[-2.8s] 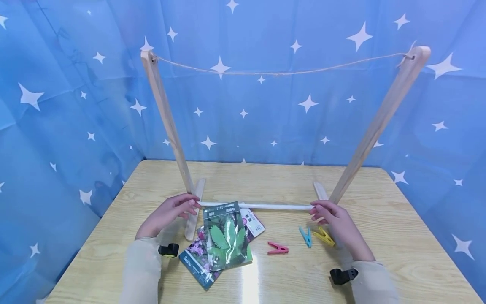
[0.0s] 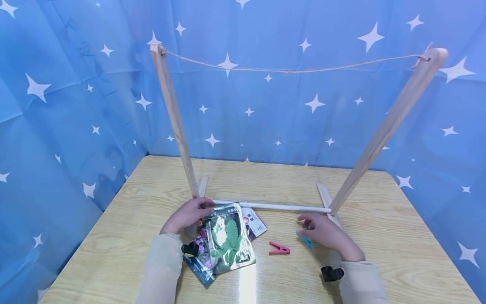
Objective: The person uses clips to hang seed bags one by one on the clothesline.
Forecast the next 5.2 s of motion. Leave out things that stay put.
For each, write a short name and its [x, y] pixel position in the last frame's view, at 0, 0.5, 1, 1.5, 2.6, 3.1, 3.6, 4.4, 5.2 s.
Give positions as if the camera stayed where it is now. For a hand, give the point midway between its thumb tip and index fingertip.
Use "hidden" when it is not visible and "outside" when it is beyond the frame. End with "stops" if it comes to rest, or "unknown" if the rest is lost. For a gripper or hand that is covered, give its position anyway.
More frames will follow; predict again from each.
green leaf seed packet: [228, 237] [227, 236] [223, 232] [224, 234] [223, 231] [226, 227] [229, 225] [233, 211] [234, 189]
blue clothespin: [307, 241] [307, 239] [305, 229] [305, 228] [309, 230] [311, 229] [314, 223] [312, 212] [310, 205]
left hand: [221, 208] [218, 210] [216, 204] [223, 207] [217, 204] [217, 199] [216, 202] [216, 194] [215, 191]
right hand: [304, 225] [301, 229] [302, 220] [305, 220] [308, 218] [311, 218] [316, 212] [319, 207] [319, 201]

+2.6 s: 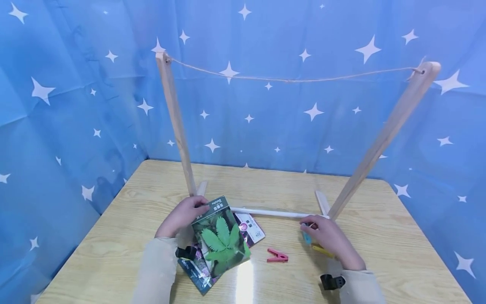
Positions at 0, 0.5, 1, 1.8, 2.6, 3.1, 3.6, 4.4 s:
green leaf seed packet: [221, 236] [224, 232] [227, 230] [232, 216] [233, 193] [237, 181] [234, 173] [230, 163]
blue clothespin: [307, 236] [309, 235] [312, 229] [310, 218] [309, 211] [307, 198] [304, 187] [296, 168]
left hand: [215, 208] [216, 203] [215, 206] [215, 198] [214, 195] [214, 188] [211, 183] [210, 179]
right hand: [306, 224] [310, 224] [315, 218] [317, 213] [318, 207] [315, 195] [311, 184] [304, 165]

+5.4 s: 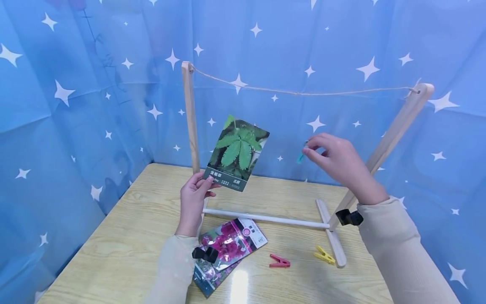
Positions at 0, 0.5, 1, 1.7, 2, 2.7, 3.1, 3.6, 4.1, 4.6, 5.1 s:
green leaf seed packet: [237, 153] [241, 151] [240, 146] [242, 139] [243, 137] [236, 133] [236, 133] [232, 132] stops
blue clothespin: [302, 155] [301, 147] [300, 140] [293, 125] [290, 118] [271, 99] [262, 89] [252, 78] [244, 77] [238, 78] [235, 84]
left hand: [217, 176] [220, 174] [220, 169] [222, 164] [223, 164] [216, 161] [216, 161] [213, 160] stops
right hand: [310, 152] [310, 145] [311, 139] [307, 120] [303, 112] [282, 91] [273, 81] [262, 68] [253, 66] [247, 65] [242, 72]

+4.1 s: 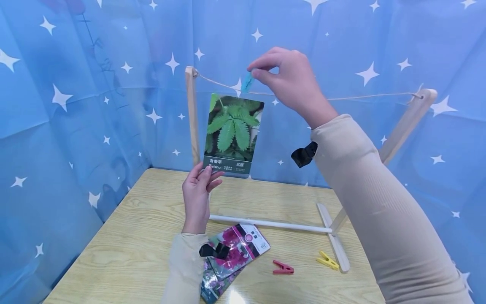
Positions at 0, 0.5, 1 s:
blue clothespin: [248, 81] [242, 82] [239, 89]
right hand: [257, 71] [251, 69] [246, 77]

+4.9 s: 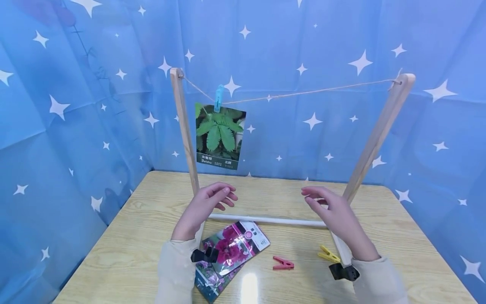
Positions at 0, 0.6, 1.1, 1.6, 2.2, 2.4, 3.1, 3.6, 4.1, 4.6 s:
pink flower seed packet: [237, 247] [237, 247] [237, 247] [237, 247] [237, 247] [237, 247] [238, 247] [238, 249] [242, 261] [242, 261]
purple flower seed packet: [215, 274] [215, 274] [215, 274] [215, 274] [215, 274] [215, 274] [215, 274] [223, 269] [225, 290] [227, 292]
left hand: [237, 190] [247, 200] [256, 206] [253, 216] [257, 220] [258, 225] [260, 232] [263, 237] [260, 236] [257, 233]
right hand: [310, 194] [304, 209] [295, 217] [292, 228] [284, 242] [281, 245] [277, 254] [276, 262] stops

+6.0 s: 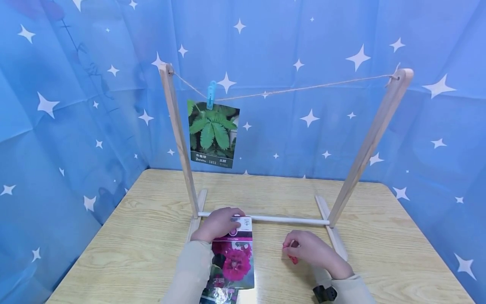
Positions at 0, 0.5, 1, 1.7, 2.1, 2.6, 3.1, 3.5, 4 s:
pink flower seed packet: [232, 253] [235, 247] [236, 247] [251, 240] [253, 239] [256, 238] [253, 238] [259, 233] [271, 213]
red clothespin: [292, 253] [293, 252] [292, 251] [296, 247] [298, 245] [298, 242] [301, 239] [301, 233] [306, 230]
left hand: [249, 220] [243, 213] [243, 212] [241, 211] [239, 214] [239, 219] [240, 218] [242, 217] [247, 211]
right hand: [291, 251] [289, 246] [291, 243] [295, 238] [303, 241] [305, 238] [308, 236] [309, 232] [315, 228]

